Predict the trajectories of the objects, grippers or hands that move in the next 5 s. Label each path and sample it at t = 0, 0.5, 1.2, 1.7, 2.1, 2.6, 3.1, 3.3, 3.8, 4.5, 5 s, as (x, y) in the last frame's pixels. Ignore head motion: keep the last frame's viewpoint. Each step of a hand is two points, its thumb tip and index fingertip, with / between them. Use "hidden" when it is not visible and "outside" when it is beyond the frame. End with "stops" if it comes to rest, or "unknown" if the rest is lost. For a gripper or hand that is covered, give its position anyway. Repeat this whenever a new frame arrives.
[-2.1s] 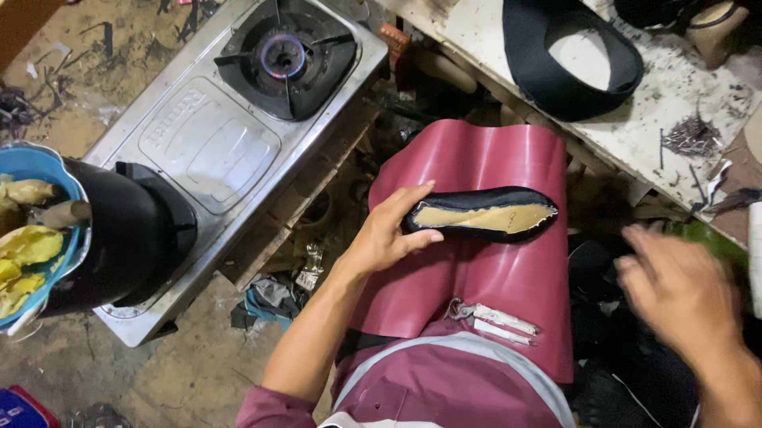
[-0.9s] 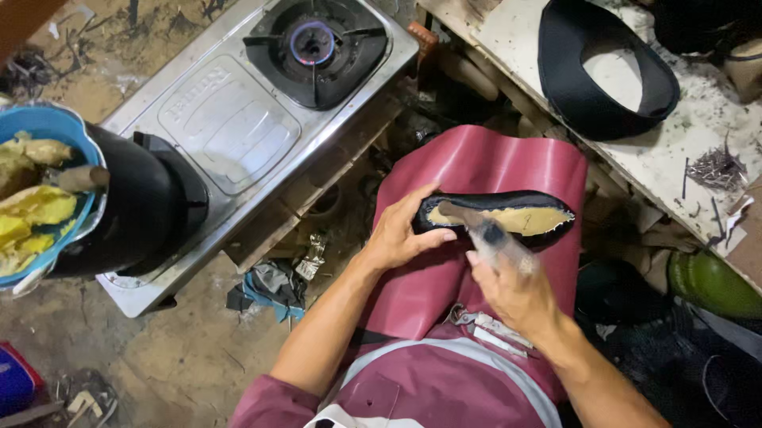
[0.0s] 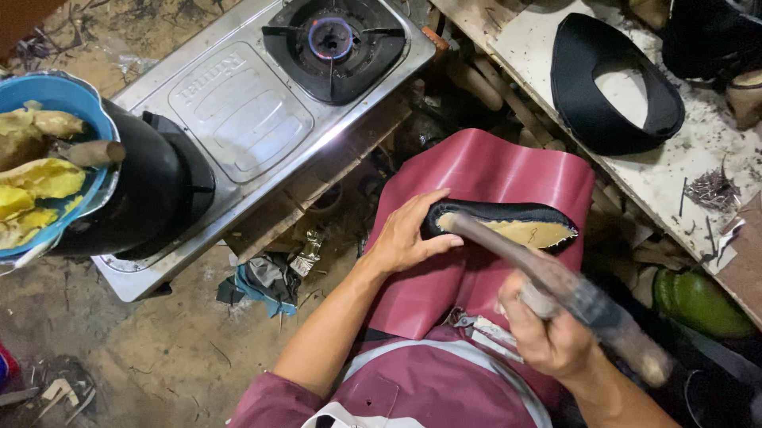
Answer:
black pointed shoe on wooden last: (502, 226) (502, 220) (502, 218) (501, 223) (511, 236) (509, 242) (506, 246) (506, 244) (509, 220) (500, 246) (505, 308)
hammer with white-wrapped handle: (560, 295) (510, 243) (501, 228) (552, 304) (704, 360) (626, 296) (668, 308) (628, 294) (722, 312) outside outside
left hand: (456, 244)/(446, 189) (461, 241)/(448, 184) (461, 235)/(448, 188) (456, 242)/(443, 192) (457, 236)/(476, 200) (468, 234)/(478, 208) (463, 237)/(474, 210) (463, 239)/(476, 209) (470, 269)/(477, 199) (461, 243)/(509, 256) (468, 235)/(525, 246)
right hand: (495, 278)/(489, 274) (501, 275)/(507, 244) (487, 261)/(491, 237) (507, 285)/(510, 274) (625, 357)/(616, 328) (556, 303)/(565, 293) (591, 301)/(587, 293) (566, 303)/(574, 301) (665, 309)/(690, 317) (581, 330)/(611, 294) (468, 359)/(502, 353)

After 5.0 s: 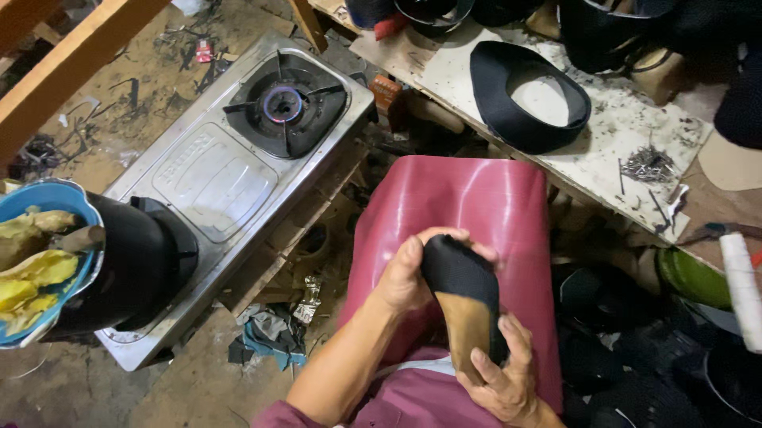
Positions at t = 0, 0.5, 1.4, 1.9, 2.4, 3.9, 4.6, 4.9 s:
black pointed shoe on wooden last: (466, 303) (461, 310) (513, 272) (509, 277) (508, 272) (487, 317) stops
hammer with white-wrapped handle: (739, 279) (739, 279) (754, 260) (611, 270) (670, 280) (648, 308) (604, 314) (624, 262)
left hand: (407, 240)/(463, 240) (412, 275)/(451, 242) (528, 284)/(520, 259) (528, 283)/(520, 260) (524, 282)/(515, 262) (522, 316)/(537, 290) stops
right hand: (457, 364)/(472, 348) (463, 371)/(491, 348) (737, 282)/(759, 271) (593, 304)/(587, 283) (609, 303)/(595, 298) (589, 329)/(581, 319) (598, 343)/(590, 331) (566, 312)/(555, 290)

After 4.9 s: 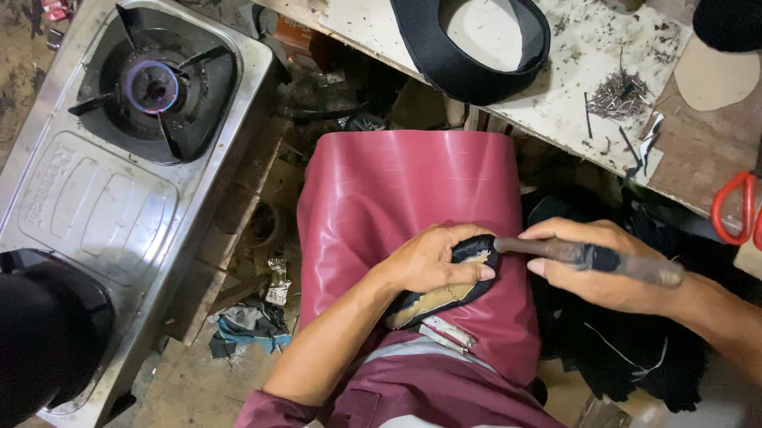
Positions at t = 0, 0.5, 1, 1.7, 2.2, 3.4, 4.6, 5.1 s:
black pointed shoe on wooden last: (443, 285) (449, 286) (447, 284) (447, 285) (446, 284) (461, 286) (436, 285) (395, 266)
hammer with white-wrapped handle: (592, 258) (575, 279) (573, 254) (573, 244) (566, 240) (599, 289) (548, 290) (679, 201)
left hand: (486, 276)/(495, 243) (489, 276)/(495, 242) (484, 274)/(492, 248) (488, 275)/(499, 245) (489, 277)/(496, 242) (500, 251)/(499, 240) (452, 252)/(461, 242) (381, 221)/(398, 215)
right hand: (529, 271)/(517, 246) (535, 284)/(506, 240) (553, 262)/(570, 200) (543, 234)/(523, 223) (533, 232)/(517, 223) (582, 281)/(605, 229) (530, 300)/(548, 256) (643, 212)/(672, 186)

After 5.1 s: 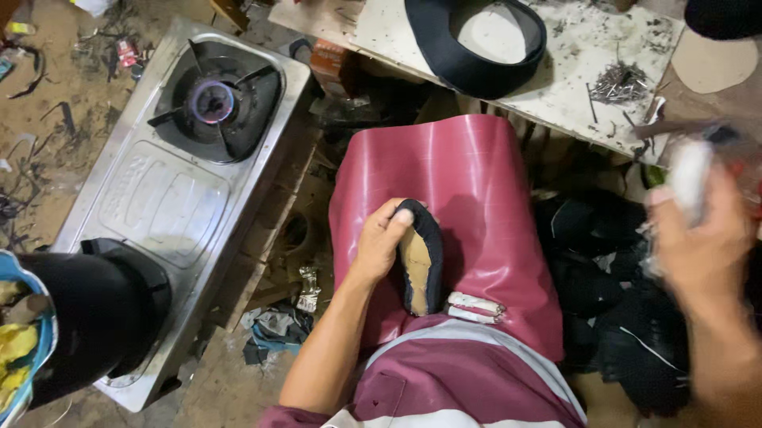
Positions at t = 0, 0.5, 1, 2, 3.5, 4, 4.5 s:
black pointed shoe on wooden last: (418, 258) (403, 249) (434, 229) (439, 255) (456, 234) (471, 211) outside
hammer with white-wrapped handle: (688, 172) (745, 141) outside stops
left hand: (404, 215)/(420, 211) (355, 192)/(378, 192) (350, 178)/(388, 174) (417, 226)/(408, 200) (396, 161)/(458, 152) (392, 150)/(432, 123) (406, 194)/(409, 179)
right hand: (659, 194)/(686, 167) (727, 176)/(748, 152) (492, 295)/(485, 245) outside (455, 313)/(488, 263) (482, 277)/(518, 217) outside

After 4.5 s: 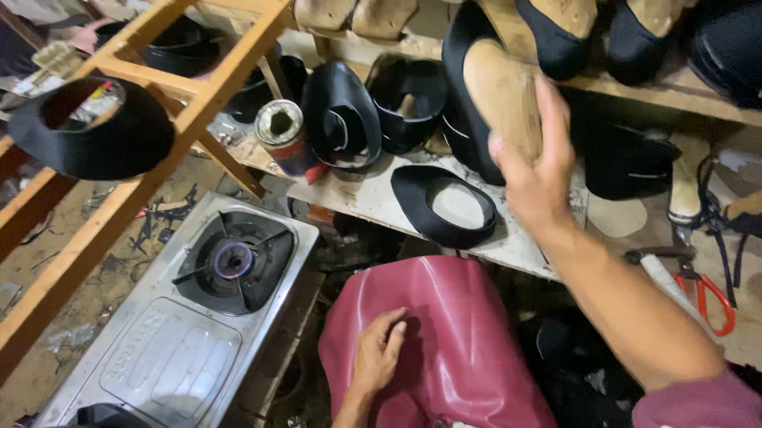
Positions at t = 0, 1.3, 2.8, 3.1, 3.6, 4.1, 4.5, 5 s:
black pointed shoe on wooden last: (494, 95) (662, 16) (613, 74) stops
left hand: (401, 326)/(402, 312) (403, 327)/(408, 317) (401, 351)/(403, 338) (414, 380)/(426, 371) (431, 403)/(419, 402) (428, 423)/(415, 427) (433, 408)/(422, 409) (430, 413)/(417, 415)
right hand: (500, 142)/(537, 78) (639, 25)/outside (435, 385)/(429, 386) (435, 403)/(446, 407) (434, 400)/(441, 398) (436, 419)/(437, 398) (438, 402)/(440, 382) (432, 408)/(433, 393)

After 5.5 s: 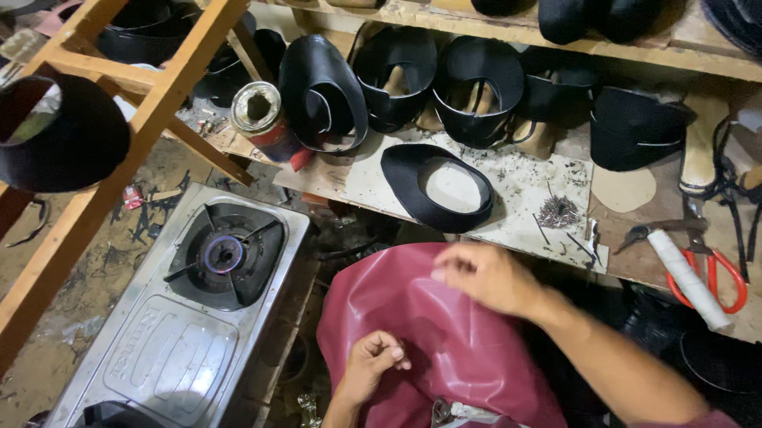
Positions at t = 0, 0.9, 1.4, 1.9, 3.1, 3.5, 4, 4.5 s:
stack of black shoe uppers with glossy lining: (323, 95) (323, 95) (323, 95) (323, 95) (371, 92) (394, 192) (377, 234) (378, 254)
left hand: (402, 345)/(399, 350) (399, 335)/(405, 332) (397, 335)/(403, 331) (395, 334)/(403, 330) (386, 313)/(392, 301) (378, 245)/(382, 225) (362, 285)/(375, 257) (347, 301)/(379, 293)
right hand: (440, 277)/(441, 266) (497, 85)/(499, 71) (455, 104)/(458, 80) (394, 124)/(389, 81) (378, 149)/(402, 143) (417, 237)/(428, 224) (372, 275)/(372, 262) (373, 140)/(371, 125)

